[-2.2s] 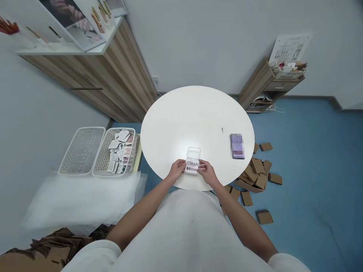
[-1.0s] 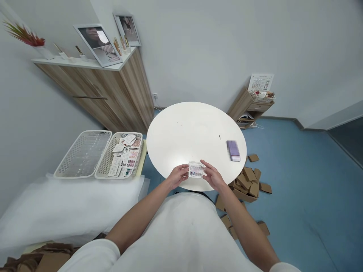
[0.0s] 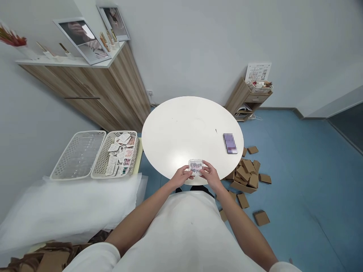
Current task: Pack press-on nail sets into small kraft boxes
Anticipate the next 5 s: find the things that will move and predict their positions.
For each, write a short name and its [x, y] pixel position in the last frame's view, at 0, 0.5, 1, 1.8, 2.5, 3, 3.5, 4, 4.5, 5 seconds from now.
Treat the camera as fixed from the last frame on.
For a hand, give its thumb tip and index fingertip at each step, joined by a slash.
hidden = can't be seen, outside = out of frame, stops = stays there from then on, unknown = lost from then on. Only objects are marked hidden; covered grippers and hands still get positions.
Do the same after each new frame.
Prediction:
clear plastic case of press-on nails: [196, 167] [205, 164] [206, 158] [157, 153] [151, 145] stops
left hand: [193, 172]/[194, 168] [203, 168]/[203, 166] [202, 164]/[197, 157] [155, 157]/[151, 154] [149, 151]/[145, 147] [149, 151]/[145, 146] [148, 162]/[144, 159] [139, 195]/[136, 193] [119, 219]/[116, 216] [108, 198]/[110, 197]
right hand: [201, 170]/[202, 161] [210, 166]/[209, 158] [211, 160]/[210, 154] [162, 158]/[163, 149] [154, 153]/[158, 144] [154, 155]/[158, 143] [160, 167]/[164, 151] [163, 180]/[159, 177] [129, 205]/[127, 200] [111, 201]/[107, 193]

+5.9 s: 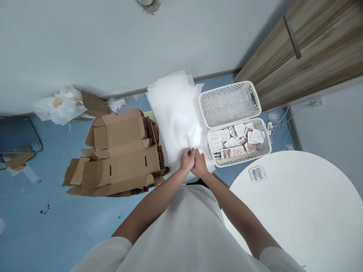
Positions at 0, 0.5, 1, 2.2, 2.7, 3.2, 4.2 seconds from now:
white foam wrapping sheet: [180, 125] [179, 125] [178, 132] [179, 135] [182, 146] [202, 160] [267, 229]
left hand: [193, 151]/[192, 150] [185, 152]/[186, 154] [188, 157]/[185, 154] [184, 154]/[185, 156] [189, 168]/[186, 159] [199, 178]/[193, 165] [255, 220]/[258, 217]
right hand: [191, 165]/[189, 151] [192, 156]/[193, 149] [202, 154]/[199, 147] [201, 154]/[203, 145] [203, 159]/[195, 150] [230, 189]/[231, 175] [255, 260]/[264, 253]

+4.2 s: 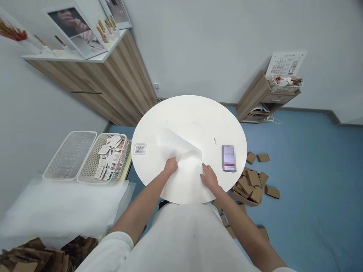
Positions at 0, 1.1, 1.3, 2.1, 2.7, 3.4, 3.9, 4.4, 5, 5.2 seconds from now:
clear plastic case of press-on nails: [140, 149] [140, 149] [140, 149] [140, 149] [153, 152] [187, 169] [188, 171] stops
white foam wrapping sheet: [184, 156] [189, 162] [188, 164] [188, 164] [188, 164] [188, 164] [188, 164] [187, 159] stops
left hand: [177, 163]/[179, 159] [178, 181]/[180, 171] [179, 181]/[180, 171] [134, 158]/[133, 151] [145, 160]/[147, 152] [176, 178]/[182, 172] [181, 184]/[185, 177] [174, 190]/[178, 184] [171, 175]/[172, 176] [171, 172]/[171, 173]
right hand: [203, 175]/[201, 165] [198, 179]/[196, 167] [199, 178]/[197, 166] [148, 162]/[152, 153] [151, 163]/[155, 152] [193, 181]/[191, 170] [194, 187]/[191, 177] [192, 184]/[191, 186] [201, 177]/[200, 181] [201, 173]/[200, 178]

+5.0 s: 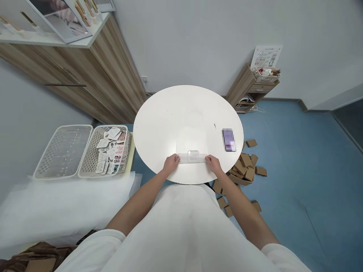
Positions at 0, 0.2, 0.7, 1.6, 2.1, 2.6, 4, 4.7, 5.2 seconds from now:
white foam wrapping sheet: [192, 144] [192, 142] [192, 143] [191, 152] [189, 148] [190, 148] [185, 151] [186, 157] [186, 156]
left hand: [179, 159]/[179, 161] [178, 157]/[178, 159] [186, 160]/[193, 156] [188, 166]/[189, 160] [178, 156]/[177, 159] [185, 162]/[186, 152] [174, 159]/[171, 161] [184, 170]/[185, 163] [173, 158]/[171, 163]
right hand: [207, 158]/[206, 162] [206, 155]/[206, 160] [203, 157]/[199, 156] [195, 163]/[195, 162] [199, 155]/[197, 155] [196, 162]/[196, 154] [198, 157]/[199, 155] [190, 171]/[190, 163] [195, 156]/[196, 157]

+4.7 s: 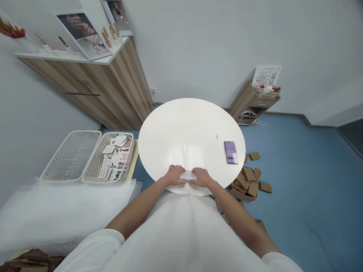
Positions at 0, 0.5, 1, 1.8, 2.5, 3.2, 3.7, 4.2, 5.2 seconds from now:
white foam wrapping sheet: [188, 167] [187, 166] [189, 165] [189, 168] [199, 164] [192, 165] [193, 167] [195, 164] [195, 164]
left hand: [185, 181]/[186, 173] [175, 168]/[172, 173] [178, 170]/[179, 162] [185, 178]/[191, 173] [202, 181]/[207, 170] [188, 175]/[178, 175] [190, 174]/[188, 174] [195, 174]/[196, 174] [195, 177]/[197, 168]
right hand: [191, 182]/[192, 174] [196, 166]/[197, 168] [200, 169]/[203, 162] [200, 173]/[202, 173] [208, 171]/[205, 170] [201, 176]/[199, 163] [198, 180]/[195, 167] [197, 177]/[196, 166] [200, 181]/[194, 169]

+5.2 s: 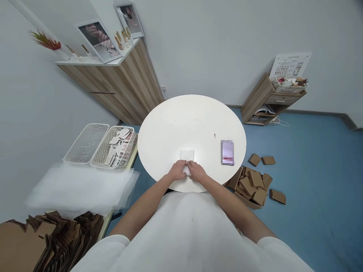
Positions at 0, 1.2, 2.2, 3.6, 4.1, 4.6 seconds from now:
white foam wrapping sheet: [187, 161] [187, 163] [165, 151] [148, 137] stops
left hand: [184, 174]/[188, 165] [182, 167]/[176, 162] [162, 159]/[159, 154] [144, 153]/[142, 148] [138, 178]/[139, 175] [109, 207]/[110, 202]
right hand: [190, 178]/[186, 165] [192, 170]/[193, 163] [164, 164]/[169, 154] [153, 158]/[159, 147] [154, 169]/[154, 166] [128, 189]/[128, 186]

